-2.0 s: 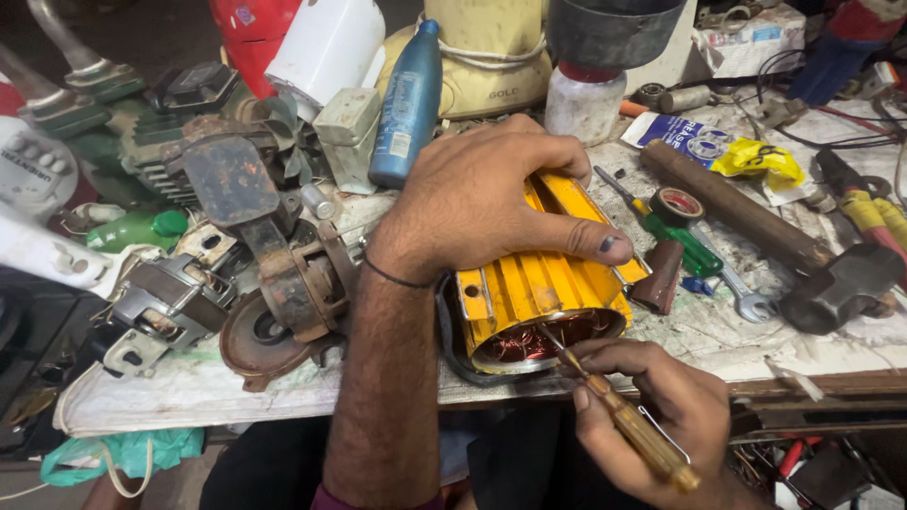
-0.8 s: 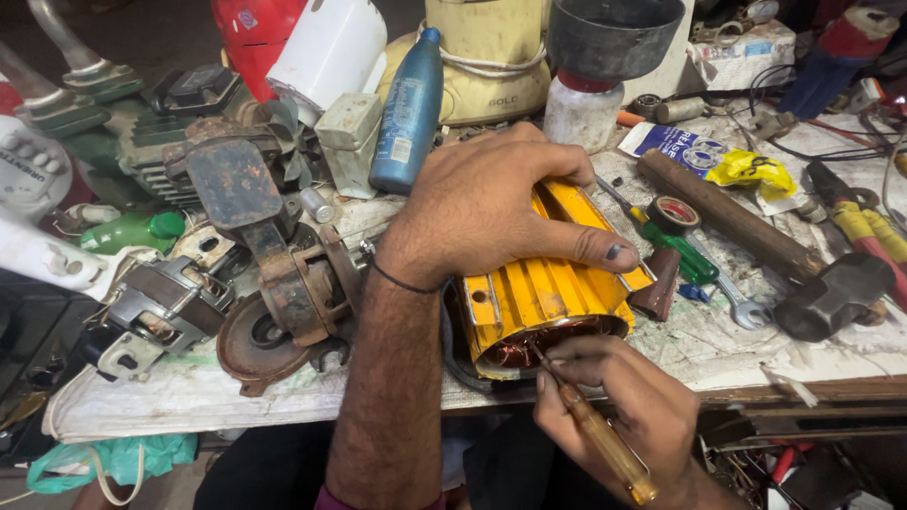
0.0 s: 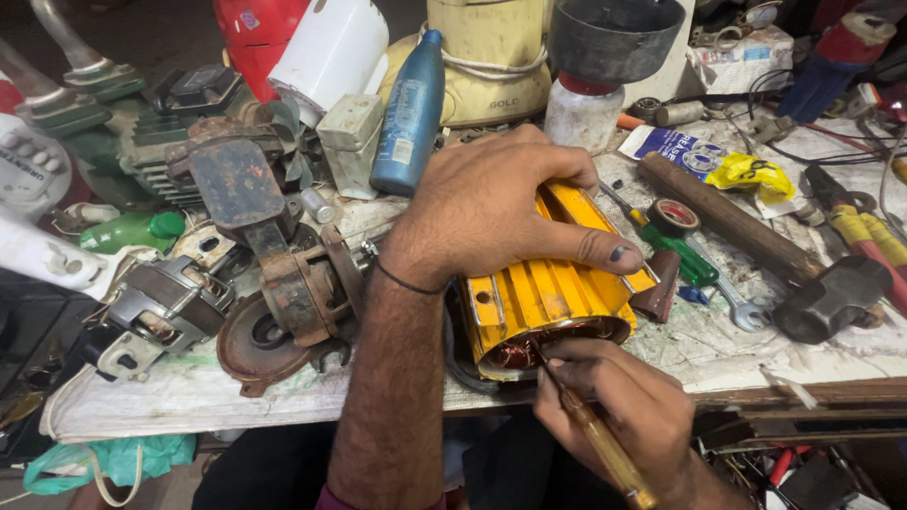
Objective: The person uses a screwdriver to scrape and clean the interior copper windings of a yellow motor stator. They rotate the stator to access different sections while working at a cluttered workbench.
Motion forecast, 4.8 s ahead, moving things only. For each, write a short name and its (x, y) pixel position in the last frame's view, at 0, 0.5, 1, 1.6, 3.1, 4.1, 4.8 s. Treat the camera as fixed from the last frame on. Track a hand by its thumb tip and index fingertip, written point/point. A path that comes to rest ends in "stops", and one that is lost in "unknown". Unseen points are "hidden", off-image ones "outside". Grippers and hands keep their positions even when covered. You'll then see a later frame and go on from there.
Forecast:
left hand: (626, 272)/(577, 207) (631, 273)/(578, 201) (637, 275)/(587, 197) (633, 275)/(584, 205) (643, 273)/(589, 203) (640, 271)/(587, 201) (649, 279)/(596, 203)
right hand: (538, 377)/(563, 366) (542, 377)/(561, 367) (540, 378)/(556, 369) (549, 388)/(560, 371) (546, 361)/(568, 360) (531, 359)/(558, 360) (552, 370)/(571, 367)

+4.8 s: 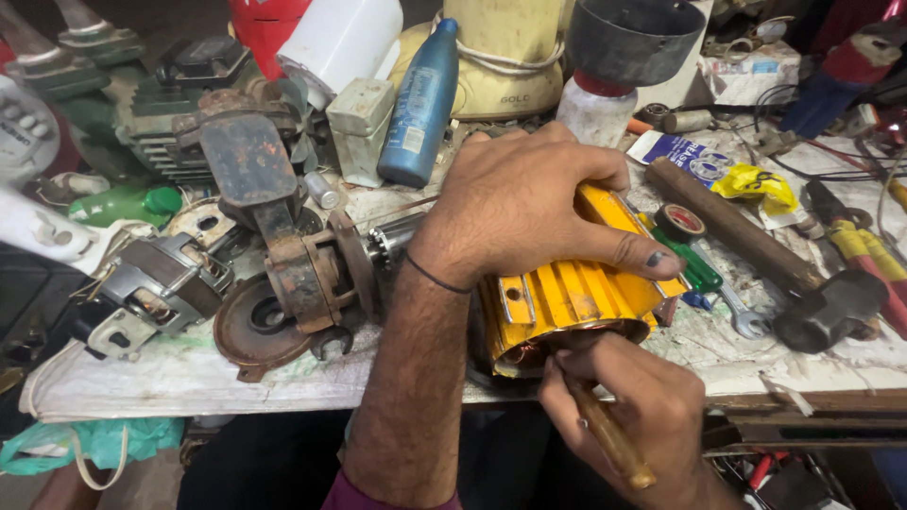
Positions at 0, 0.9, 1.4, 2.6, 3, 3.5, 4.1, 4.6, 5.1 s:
yellow motor stator: (567, 282) (558, 282) (561, 283) (554, 286) (552, 286) (559, 280) (585, 239) (590, 234) (594, 237)
amber-handled screwdriver: (595, 418) (593, 420) (581, 428) (576, 429) (568, 429) (625, 427) (673, 377) (684, 362) (697, 362)
left hand: (657, 282)/(604, 205) (648, 280)/(594, 201) (650, 285)/(597, 203) (643, 282)/(591, 211) (635, 285)/(588, 207) (642, 271)/(577, 220) (672, 181)/(589, 171) (677, 180)/(596, 171) (676, 182)/(604, 171)
right hand: (553, 368)/(573, 366) (543, 369)/(570, 370) (541, 375)/(557, 370) (532, 373)/(563, 383) (526, 372)/(553, 383) (580, 389)/(609, 377) (602, 344)/(606, 299) (618, 350)/(619, 323) (628, 353)/(627, 320)

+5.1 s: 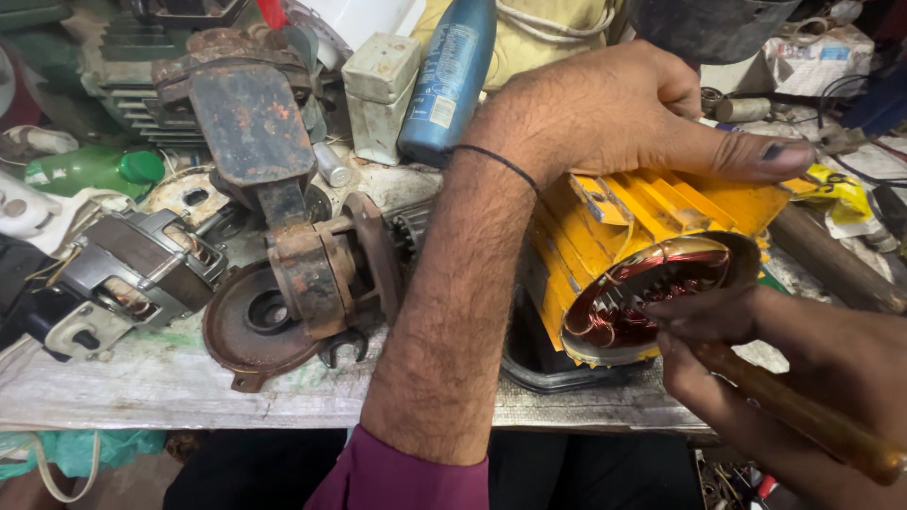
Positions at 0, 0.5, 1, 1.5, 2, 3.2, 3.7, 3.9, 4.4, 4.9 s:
yellow motor stator: (645, 238) (651, 241) (666, 291) (643, 285) (638, 288) stops
amber-handled screwdriver: (758, 388) (763, 389) (689, 467) (687, 462) (686, 458) (677, 456) (686, 458) (686, 458) (666, 452) (677, 455)
left hand: (767, 183)/(657, 163) (784, 190)/(667, 166) (817, 303)/(714, 201) (780, 307)/(696, 215) (773, 308)/(688, 212) (784, 315)/(710, 208) (776, 316)/(697, 207) (772, 316)/(704, 203) (776, 313)/(707, 198) (770, 313)/(695, 206)
right hand: (674, 370)/(675, 334) (675, 373)/(669, 326) (637, 413)/(669, 406) (627, 408)/(655, 394) (631, 397)/(654, 389) (626, 393)/(654, 393) (623, 401)/(679, 412) (619, 404)/(669, 402) (619, 397)/(641, 366) (626, 392)/(642, 364)

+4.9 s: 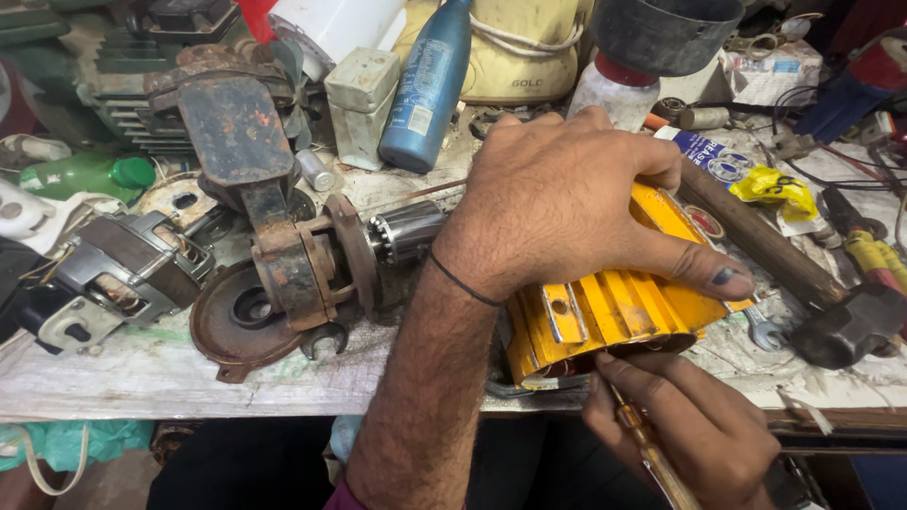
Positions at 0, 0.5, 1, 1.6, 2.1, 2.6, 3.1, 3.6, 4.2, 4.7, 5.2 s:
amber-handled screwdriver: (641, 439) (643, 444) (640, 444) (644, 444) (643, 441) (642, 442) (629, 447) (619, 434) (647, 438) stops
left hand: (718, 302)/(656, 206) (723, 303)/(659, 208) (712, 302)/(645, 209) (720, 303)/(657, 204) (720, 302)/(642, 208) (725, 306)/(653, 206) (718, 312)/(661, 208) (711, 301)/(635, 223) (715, 299)/(638, 212) stops
right hand: (596, 383)/(608, 354) (602, 381)/(608, 355) (597, 378)/(606, 360) (596, 377)/(605, 360) (597, 380)/(603, 361) (594, 379)/(600, 360) (581, 391)/(602, 384) (578, 381)/(589, 364) (601, 376)/(619, 356) (598, 372)/(613, 360) (598, 370)/(607, 357)

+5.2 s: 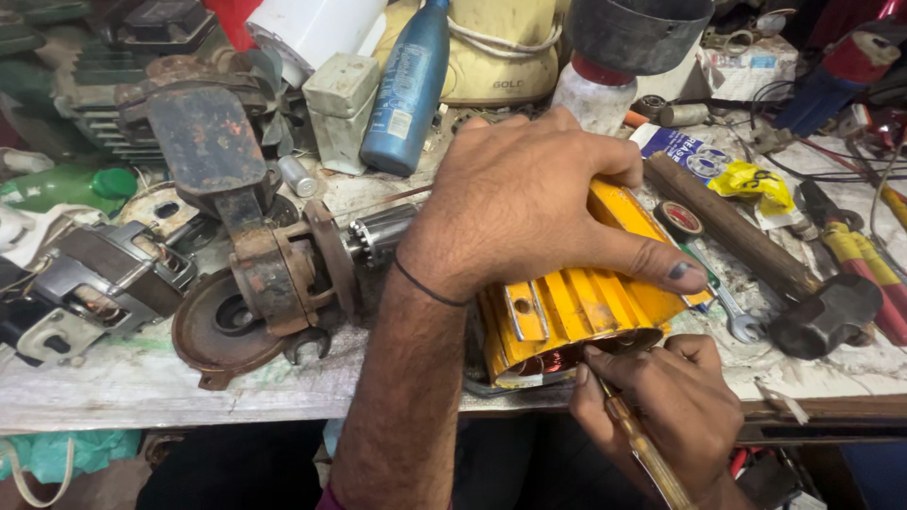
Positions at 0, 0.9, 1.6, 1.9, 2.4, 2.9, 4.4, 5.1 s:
yellow motor stator: (570, 285) (568, 283) (566, 278) (573, 251) (573, 225) (571, 223) (575, 228) (576, 232)
amber-handled screwdriver: (633, 432) (616, 434) (616, 427) (650, 410) (664, 379) (681, 383) (660, 378) (680, 397)
left hand: (680, 297)/(612, 205) (680, 295)/(614, 203) (650, 335)/(602, 205) (674, 248)/(620, 175) (657, 182)/(587, 149) (655, 177)/(588, 144) (661, 187)/(598, 151) (665, 195)/(599, 155)
right hand: (582, 367)/(590, 353) (571, 371)/(586, 360) (566, 365)/(582, 350) (577, 344)/(618, 345) (609, 340)/(630, 316) (614, 335)/(639, 316) (596, 336)/(609, 303) (617, 346)/(643, 328)

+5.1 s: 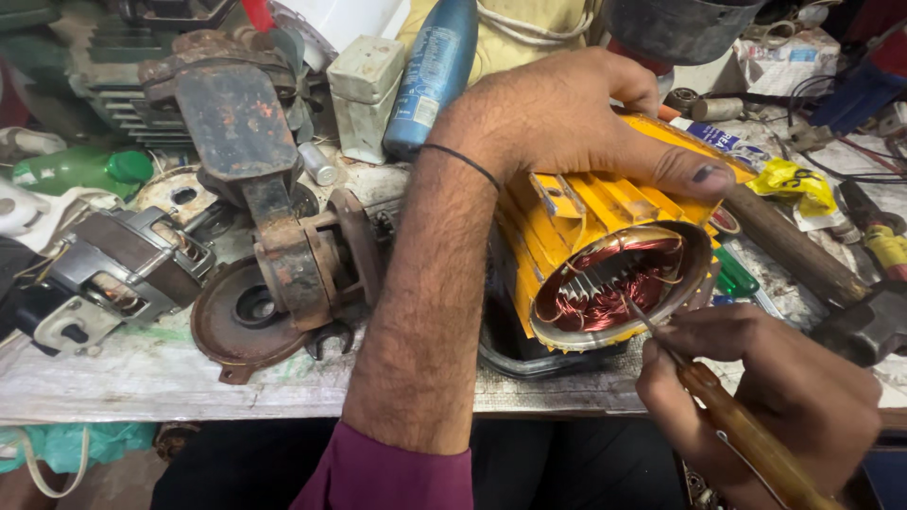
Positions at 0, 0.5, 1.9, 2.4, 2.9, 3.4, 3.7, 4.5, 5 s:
yellow motor stator: (607, 229) (606, 269) (539, 249) (535, 245) (537, 240) (553, 247) (553, 253) (552, 267) (554, 268)
amber-handled screwdriver: (716, 404) (849, 477) (644, 361) (652, 351) (663, 349) (676, 365) (674, 367) (670, 381) (671, 381)
left hand: (710, 193)/(632, 149) (710, 289)/(643, 194) (466, 141)/(493, 155) (470, 133)/(500, 151) (468, 130)/(479, 151) (477, 136)/(515, 154) (473, 142)/(511, 155) (473, 158)/(523, 184) (473, 158)/(522, 185)
right hand: (648, 348)/(677, 331) (752, 398)/(782, 351) (584, 327)/(633, 288) (590, 320)/(624, 284) (596, 316)/(628, 284) (604, 327)/(638, 294) (604, 332)/(637, 296) (600, 347)/(631, 308) (602, 347)/(633, 308)

